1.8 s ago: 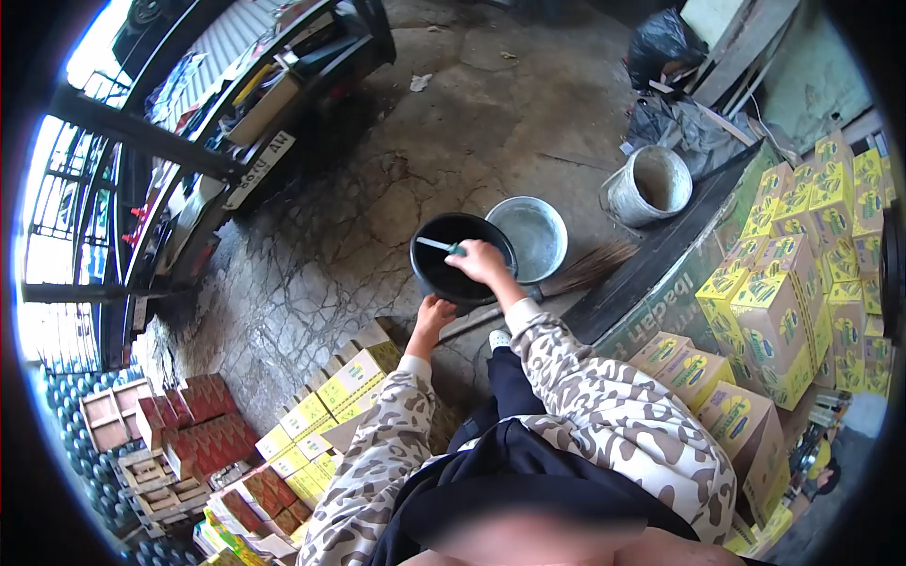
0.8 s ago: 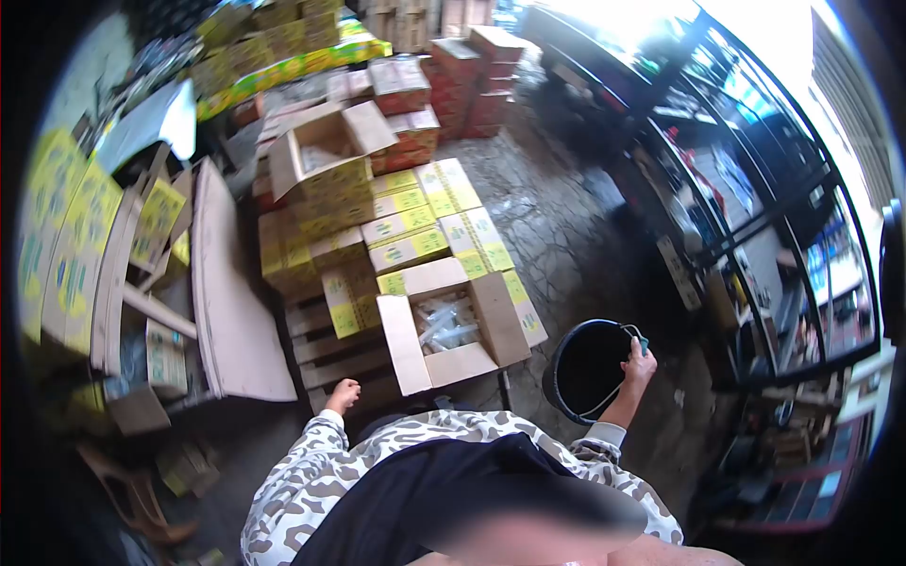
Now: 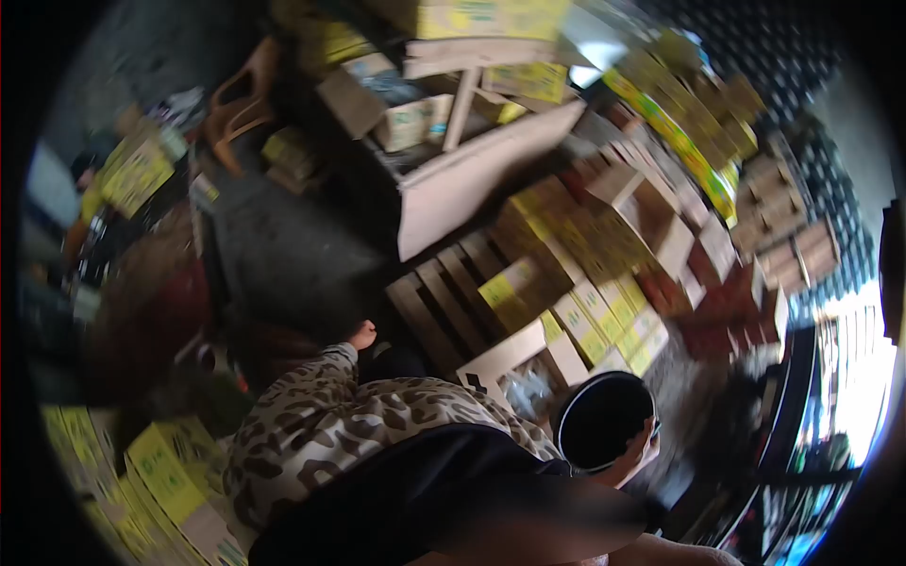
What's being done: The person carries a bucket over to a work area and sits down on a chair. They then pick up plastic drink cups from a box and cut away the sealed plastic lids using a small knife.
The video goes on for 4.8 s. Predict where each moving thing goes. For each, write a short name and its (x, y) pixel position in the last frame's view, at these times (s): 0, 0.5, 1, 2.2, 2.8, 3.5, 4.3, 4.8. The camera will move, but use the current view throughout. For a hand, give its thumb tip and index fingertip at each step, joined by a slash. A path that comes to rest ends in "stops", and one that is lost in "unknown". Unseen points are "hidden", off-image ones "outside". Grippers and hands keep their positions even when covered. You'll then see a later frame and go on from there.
black bucket: (604, 422) (518, 300) (371, 235) (276, 125) (253, 91) (223, 81) (190, 104) (168, 104)
left hand: (374, 332)/(372, 329) (315, 328)/(314, 335) (288, 285)/(289, 282) (193, 229)/(194, 231) (137, 196)/(137, 199) (125, 159)/(115, 168) stops
right hand: (653, 413)/(643, 422) (531, 269)/(534, 283) (338, 187)/(354, 195) (241, 88)/(249, 93) (230, 53)/(235, 56) (204, 53)/(208, 55) (168, 80)/(172, 80) (152, 84)/(155, 85)

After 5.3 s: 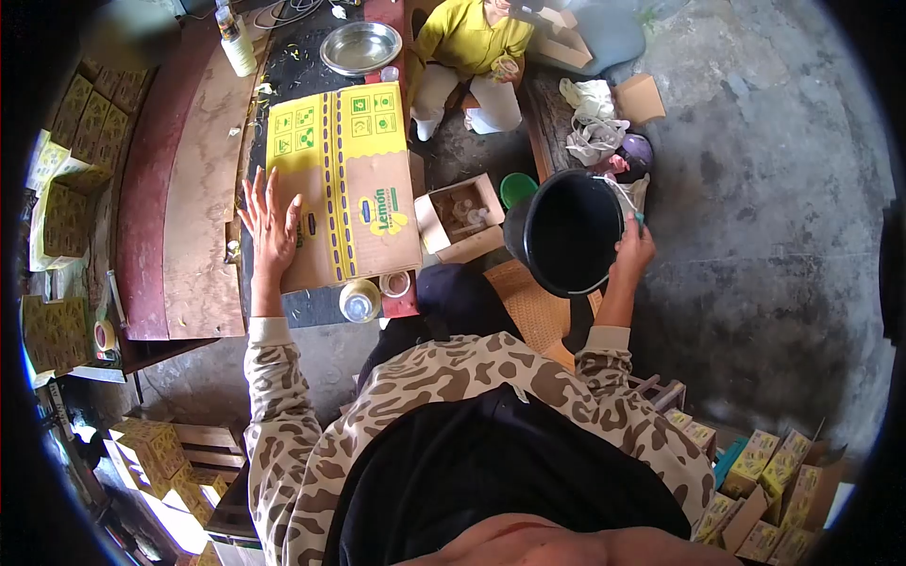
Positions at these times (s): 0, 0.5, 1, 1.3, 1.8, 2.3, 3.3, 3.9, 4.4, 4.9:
black bucket: (572, 233) (549, 192) (493, 146) (469, 148) (445, 167) stops
open brown cardboard box of cups: (460, 215) (460, 215) (460, 215) (460, 215) (460, 215) (460, 215) (482, 209) (484, 204) (470, 223) (472, 226)
right hand: (632, 212)/(626, 225) (595, 155)/(592, 164) (509, 123)/(512, 119) (485, 141)/(485, 133) (461, 159)/(457, 154) (450, 158)/(444, 151) (506, 201)/(505, 185) (497, 191)/(497, 193) (500, 209)/(499, 210) (505, 219)/(504, 219)

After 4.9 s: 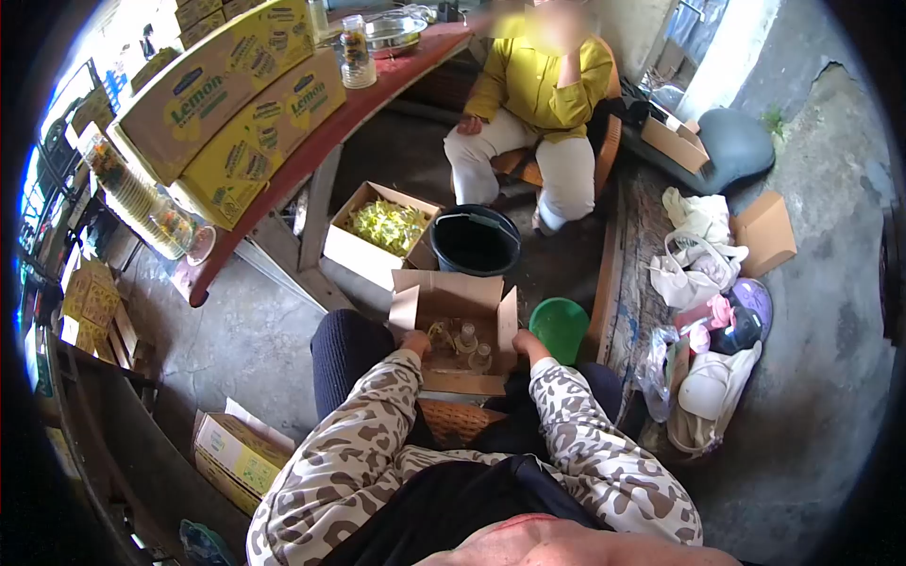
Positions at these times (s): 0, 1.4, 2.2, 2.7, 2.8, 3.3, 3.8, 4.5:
black bucket: (476, 241) (480, 250) (529, 268) stops
open brown cardboard box of cups: (459, 331) (463, 331) (443, 332) (451, 345) (451, 343) (437, 328) (441, 318) (452, 320)
left hand: (431, 357)/(420, 347) (437, 287)/(421, 266) (442, 279)/(427, 259) (436, 286)/(420, 266) (435, 289)/(419, 269) (435, 287)/(418, 270) (437, 285)/(419, 265) (431, 299)/(414, 277)
right hand: (513, 346)/(513, 347) (515, 232)/(518, 235) (544, 271)/(542, 272) (484, 347)/(501, 349) (480, 350)/(496, 354) (489, 313)/(492, 310) (477, 307)/(488, 303) (494, 308)/(495, 307)

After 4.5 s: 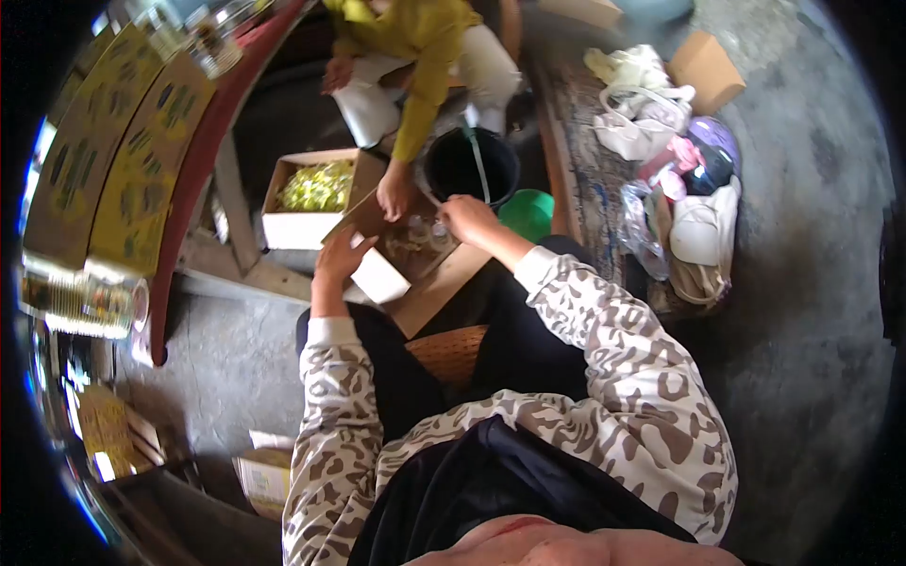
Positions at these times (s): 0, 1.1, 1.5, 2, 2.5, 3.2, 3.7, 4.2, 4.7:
clear plastic cup with yellow lid: hidden hidden hidden hidden hidden (377, 235) (388, 214) (386, 193) (382, 189)
left hand: (376, 239)/(352, 225) (374, 288)/(365, 283) (380, 293)/(372, 287) (409, 271)/(401, 269) (418, 277)/(395, 263) (370, 251)/(370, 230) (393, 233)/(374, 214) (394, 214)/(377, 181) (399, 203)/(376, 178)
right hand: (444, 220)/(445, 219) (442, 237)/(437, 237) (440, 240)/(439, 241) (422, 279)/(422, 280) (416, 286)/(416, 287) (397, 287)/(398, 289) (389, 298)/(392, 294) (383, 243)/(380, 235) (449, 180)/(449, 170)

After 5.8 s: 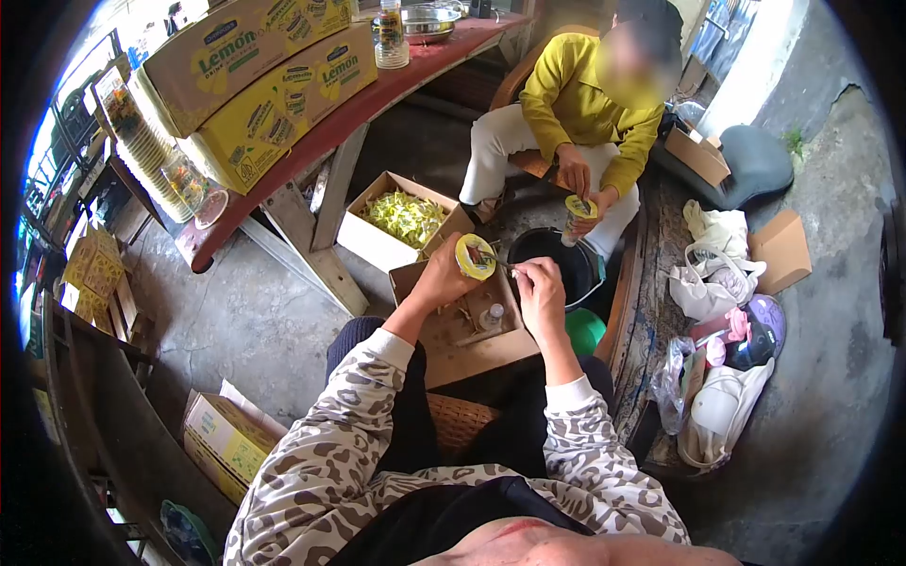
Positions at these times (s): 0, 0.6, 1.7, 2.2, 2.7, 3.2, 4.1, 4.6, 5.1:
clear plastic cup with yellow lid: (471, 260) (464, 258) (461, 278) (467, 266) (460, 276) (468, 261) (460, 268) (459, 273) (456, 276)
small knife blade: (501, 263) (492, 269) (492, 274) (494, 270) (486, 274) (495, 269) (484, 276) (489, 274) (481, 282)
left hand: (485, 276)/(475, 245) (475, 268)/(462, 238) (468, 300)/(474, 276) (472, 283)/(468, 250) (472, 299)/(478, 279) (475, 281)/(466, 248) (471, 286)/(460, 259) (469, 295)/(464, 265) (473, 297)/(469, 282)
right hand: (520, 273)/(519, 268) (508, 282)/(502, 269) (509, 285)/(502, 277) (510, 278)/(507, 272) (500, 285)/(499, 282) (508, 279)/(506, 275) (495, 286)/(495, 283) (506, 285)/(503, 280) (492, 291)/(490, 284)

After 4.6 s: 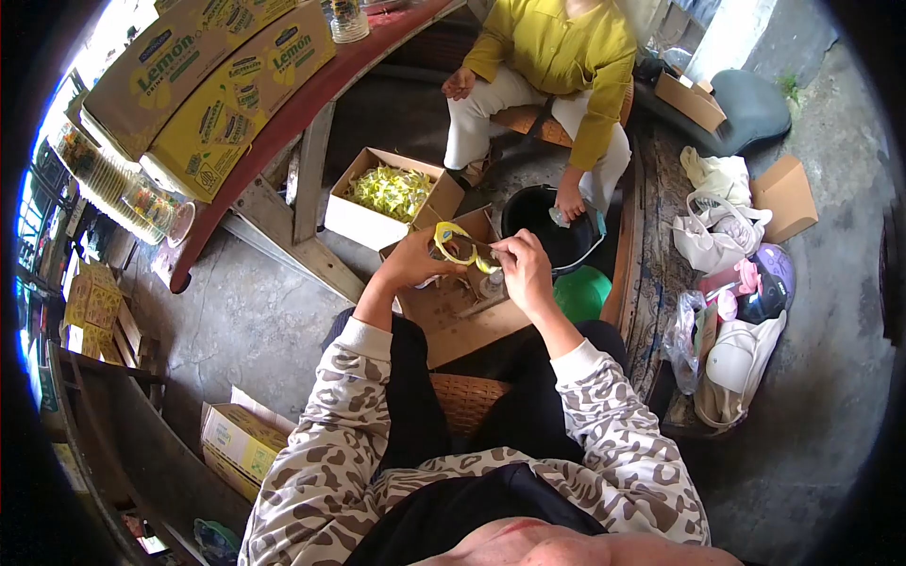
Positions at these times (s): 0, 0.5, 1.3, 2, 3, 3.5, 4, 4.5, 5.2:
small knife blade: (481, 245) (473, 256) (478, 244) (480, 247) (477, 248) (477, 249) (481, 242) (494, 225) (476, 248)
left hand: (462, 271)/(454, 238) (467, 273)/(461, 257) (462, 270)/(455, 235) (455, 259)/(450, 237) (467, 271)/(458, 242) (464, 271)/(465, 253) (465, 259)/(463, 241) (463, 260)/(455, 231) (468, 266)/(470, 246)

